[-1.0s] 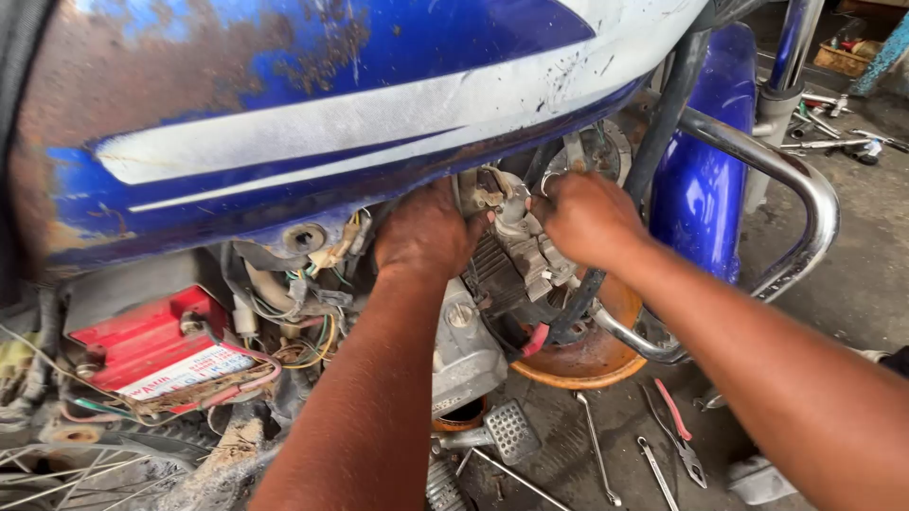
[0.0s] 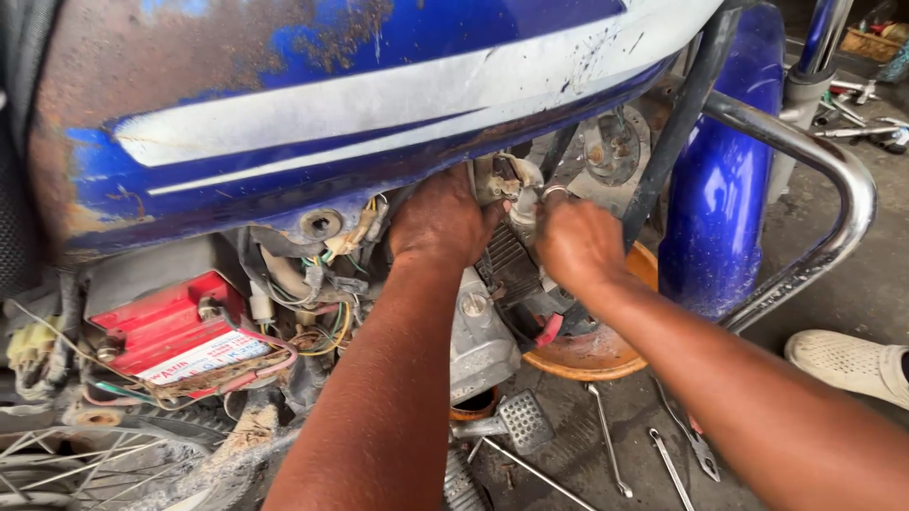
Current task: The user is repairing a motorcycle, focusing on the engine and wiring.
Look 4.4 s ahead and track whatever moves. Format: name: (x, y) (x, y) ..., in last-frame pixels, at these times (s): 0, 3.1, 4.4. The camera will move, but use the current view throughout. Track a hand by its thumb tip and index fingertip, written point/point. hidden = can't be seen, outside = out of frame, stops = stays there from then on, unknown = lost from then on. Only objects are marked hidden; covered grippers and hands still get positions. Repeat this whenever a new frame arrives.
dirty metal carburetor: (491, 182) hidden (466, 185)
left hand: (508, 205)/(449, 146) (311, 231)/(304, 251) (445, 187)/(442, 211)

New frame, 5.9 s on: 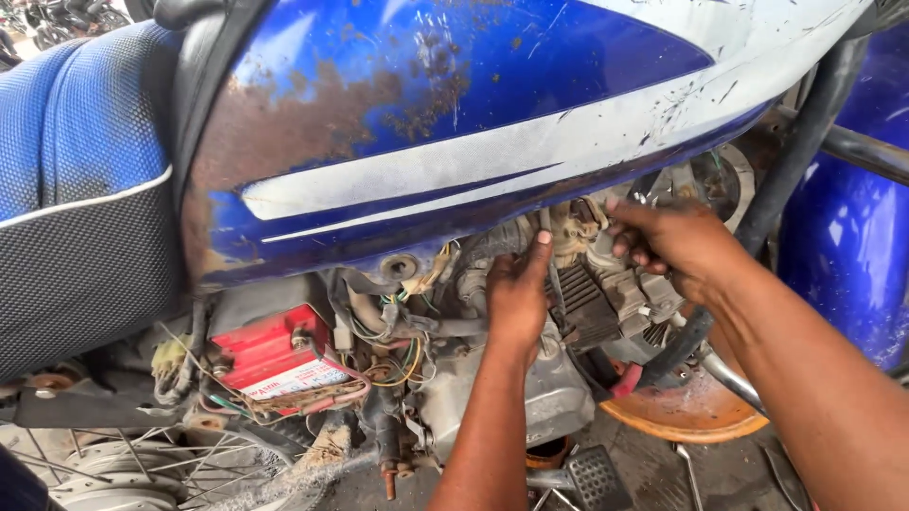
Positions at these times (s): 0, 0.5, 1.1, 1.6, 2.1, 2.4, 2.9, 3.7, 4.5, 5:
dirty metal carburetor: (565, 234) (552, 240) (568, 233) (560, 235) (560, 237) (565, 236) (568, 235) (572, 243) (567, 240) (537, 228)
left hand: (543, 238)/(532, 257) (537, 241)/(526, 250) (539, 242)/(514, 253) (538, 233)/(509, 246) (544, 241)/(511, 255) (548, 241)/(513, 257) (547, 239)/(519, 255) (548, 247)/(512, 266) (542, 243)/(517, 258) (580, 286)/(502, 273)
right hand: (617, 205)/(615, 229) (602, 214)/(606, 237) (614, 213)/(613, 238) (620, 214)/(616, 235) (612, 213)/(614, 239) (625, 214)/(622, 234) (673, 195)/(676, 212) (602, 250)/(619, 227) (604, 255)/(607, 201) (652, 455)/(660, 451)

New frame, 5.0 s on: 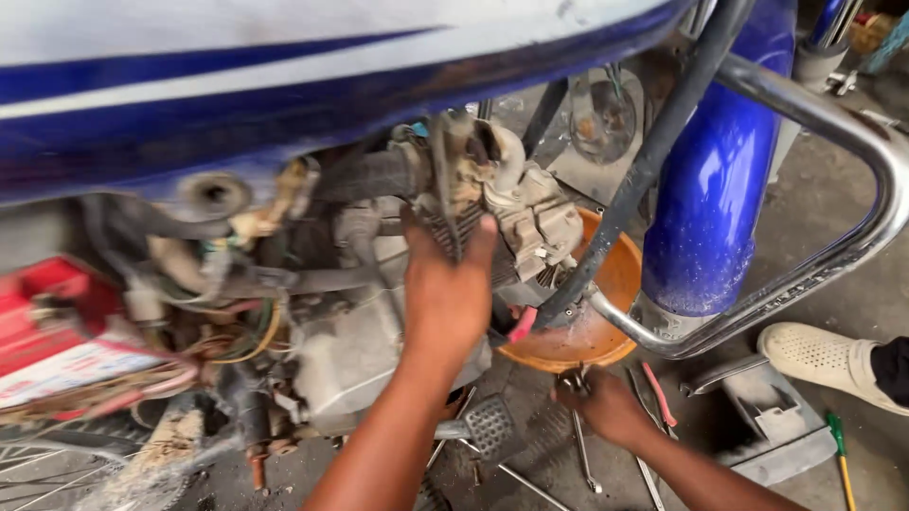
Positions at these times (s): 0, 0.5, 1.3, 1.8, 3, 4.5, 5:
left hand: (490, 220)/(400, 209) (403, 504)/(419, 478) outside (232, 413)/(210, 372) (286, 351)/(266, 332) (293, 355)/(253, 325) (296, 356)/(260, 338)
right hand: (557, 394)/(563, 389) (580, 376)/(593, 373) outside unknown

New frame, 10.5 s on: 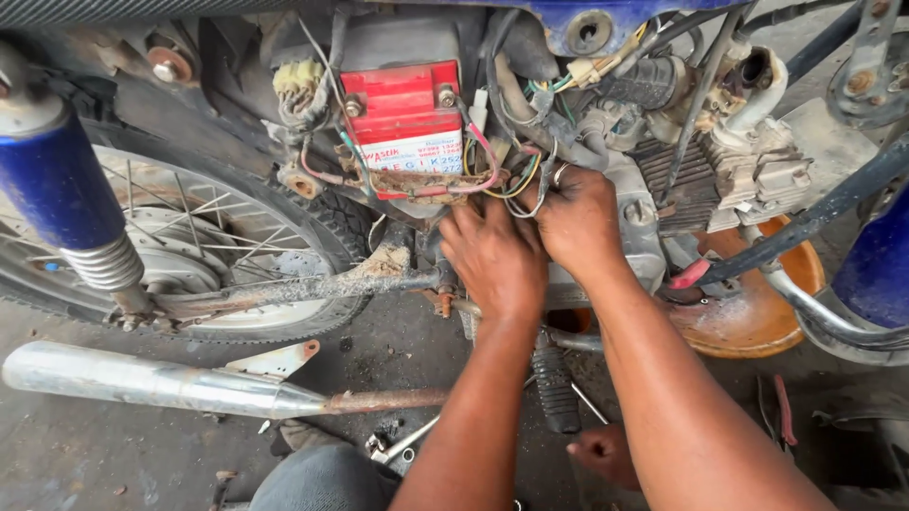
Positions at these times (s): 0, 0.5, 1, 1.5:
left hand: (514, 215)/(495, 193) (515, 211)/(493, 185) (452, 277)/(438, 258) (459, 257)/(451, 255)
right hand: (511, 180)/(518, 166) (515, 183)/(519, 178) (504, 193)/(517, 192) (500, 196)/(520, 203)

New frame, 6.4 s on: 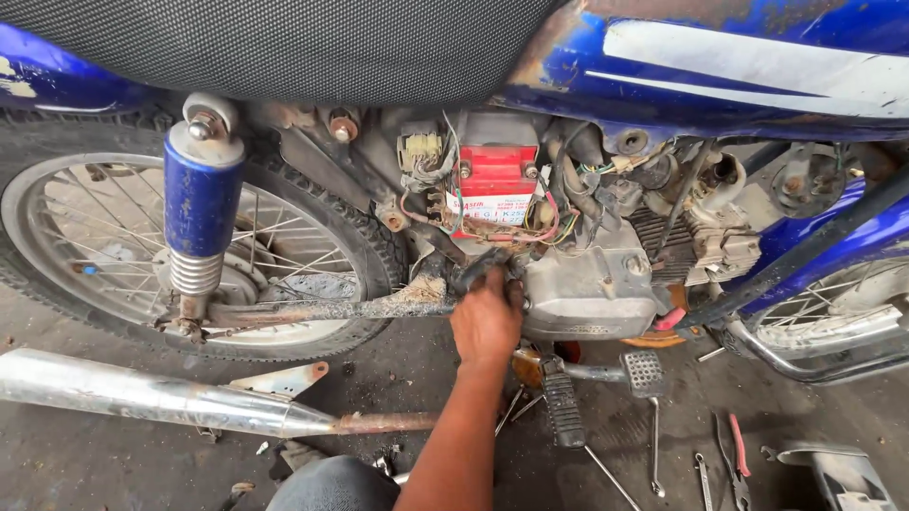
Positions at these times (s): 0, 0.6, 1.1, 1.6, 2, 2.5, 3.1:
left hand: (516, 284)/(500, 279) (528, 347)/(518, 334) (501, 311)/(489, 293) (491, 296)/(488, 282) stops

